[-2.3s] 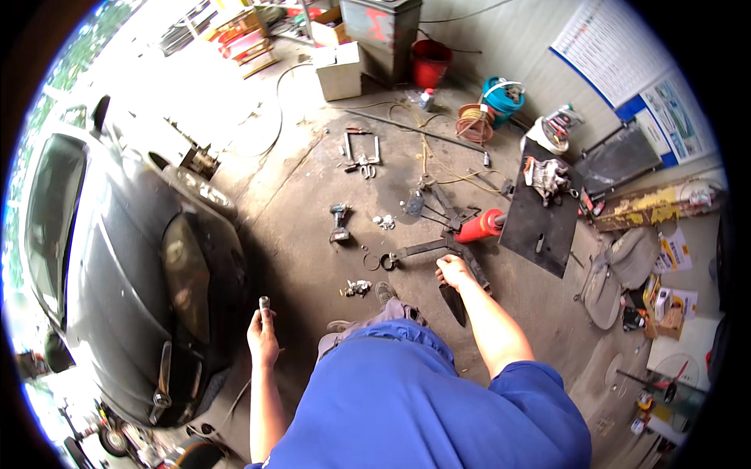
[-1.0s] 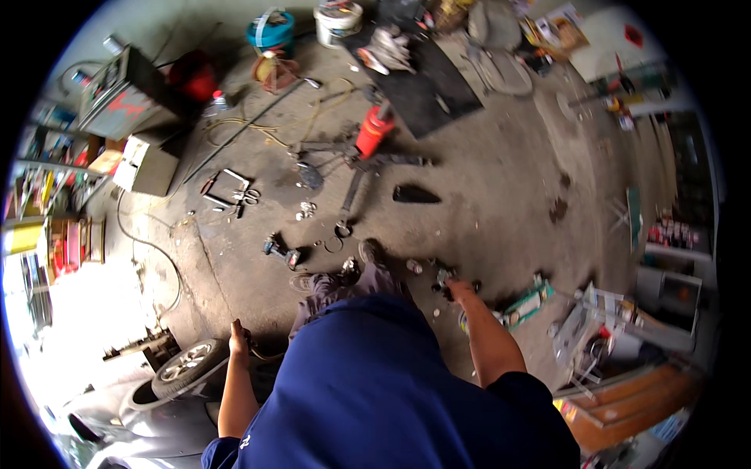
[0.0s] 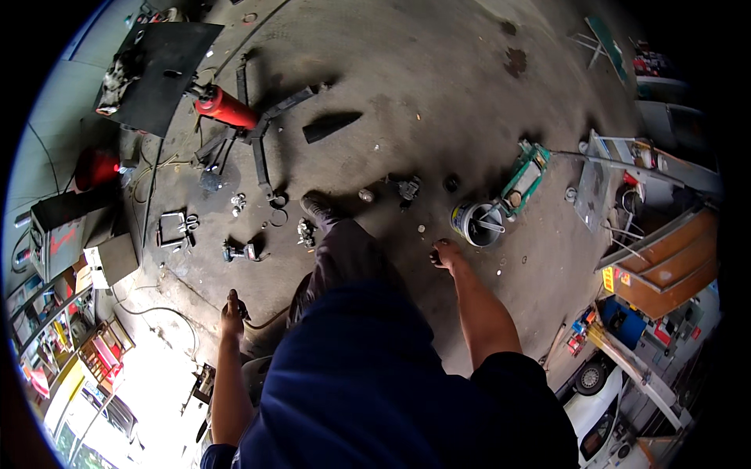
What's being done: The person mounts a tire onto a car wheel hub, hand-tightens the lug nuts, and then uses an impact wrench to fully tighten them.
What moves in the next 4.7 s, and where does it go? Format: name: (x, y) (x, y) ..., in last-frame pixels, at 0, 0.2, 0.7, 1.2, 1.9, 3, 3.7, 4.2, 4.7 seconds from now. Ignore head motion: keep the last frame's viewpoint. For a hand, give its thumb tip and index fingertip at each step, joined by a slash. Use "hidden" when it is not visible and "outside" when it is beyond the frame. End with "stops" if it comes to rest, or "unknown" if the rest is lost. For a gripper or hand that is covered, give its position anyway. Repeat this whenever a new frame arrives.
silver pneumatic impact wrench: (407, 190) (407, 190) (407, 190) (412, 192) (420, 230) outside (95, 462) outside (117, 466)
yellowish air hose with metal coupler: (268, 322) (303, 285) (301, 260) (310, 254) (309, 345) (215, 464) (162, 450) (161, 459) (153, 452)
left hand: (230, 290)/(241, 311) (269, 283)/(276, 299) (360, 285)/(349, 288) (384, 291)/(372, 289) (346, 311)/(328, 299) (170, 439)/(161, 442) (117, 434)/(115, 427) (121, 447)/(122, 448) (127, 444)/(129, 440)
right hand: (434, 244)/(433, 246) (441, 239)/(441, 240) (397, 193)/(393, 199) (407, 182)/(403, 185) (428, 259)/(401, 253) outside (103, 458)/(103, 455) outside/(117, 467) (127, 462)/(131, 464)

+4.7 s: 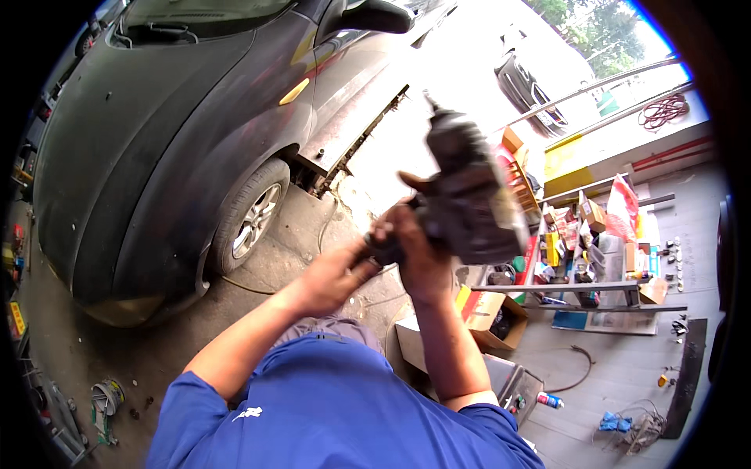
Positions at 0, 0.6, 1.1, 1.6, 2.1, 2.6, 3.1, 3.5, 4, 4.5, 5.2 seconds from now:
silver pneumatic impact wrench: (466, 199) (296, 230) (284, 251) (286, 256) (280, 243) (276, 241) (277, 240) (275, 238) stops
yellowish air hose with metal coupler: (252, 287) (385, 246) (356, 235) (343, 238) (303, 256) (306, 258) (305, 255) stops
left hand: (371, 266)/(376, 247) (267, 199)/(286, 206) (262, 224)/(278, 228) (260, 237)/(277, 233) (257, 233)/(269, 228) (253, 231)/(265, 226) (264, 227)/(267, 228) (263, 225)/(264, 226) (253, 228)/(262, 226) stops
right hand: (397, 214)/(400, 184) (320, 260)/(322, 256) (307, 268)/(307, 262) (298, 250)/(295, 246) (290, 235)/(286, 232) (283, 230)/(280, 228) (283, 229)/(281, 227) (281, 228)/(280, 227) stops

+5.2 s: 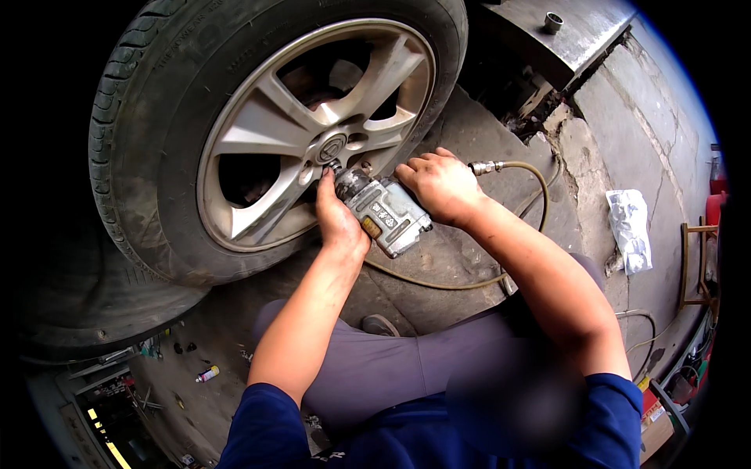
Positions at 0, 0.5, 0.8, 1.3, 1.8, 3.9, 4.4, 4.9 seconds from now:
silver pneumatic impact wrench: (385, 211) (399, 214) (387, 204) (378, 205) (381, 204) (400, 215) (373, 223) (369, 223)
yellowish air hose with metal coupler: (452, 287) (461, 286) (460, 286) (448, 306) (450, 292) (454, 299) (455, 300) (450, 296)
metal lug nut socket: (333, 169) (333, 150) (317, 146) (315, 149) (316, 145) (323, 151) (312, 174) (310, 174)
left hand: (328, 170)/(355, 166) (326, 172)/(368, 159) (308, 166)/(350, 149) (298, 161)/(349, 141) (310, 163)/(346, 138) (328, 170)/(360, 154) (307, 185)/(335, 170) (305, 187)/(339, 160)
right hand: (413, 186)/(405, 178) (436, 190)/(422, 172) (423, 189)/(408, 164) (402, 193)/(402, 177) (403, 190)/(404, 177) (429, 194)/(424, 175) (397, 214)/(396, 192) (400, 203)/(398, 191)

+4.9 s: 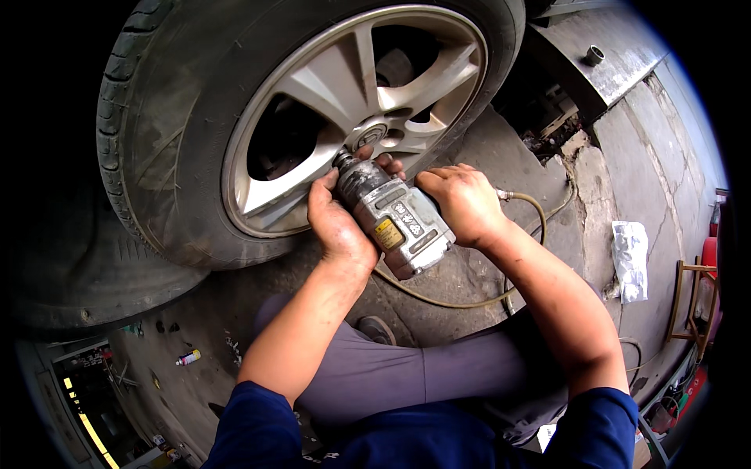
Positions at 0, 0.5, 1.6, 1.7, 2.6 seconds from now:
silver pneumatic impact wrench: (395, 220) (397, 221) (454, 192) (452, 188) (453, 178)
metal lug nut socket: (344, 159) (342, 158) (398, 119) stops
left hand: (334, 172)/(374, 150) (334, 171)/(371, 150) (397, 137)/(429, 132) (398, 132)/(426, 128) (383, 126)/(429, 120)
right hand: (428, 205)/(428, 192) (431, 202)/(427, 189) (479, 192)/(472, 166) (476, 188)/(470, 162) (464, 174)/(461, 160)

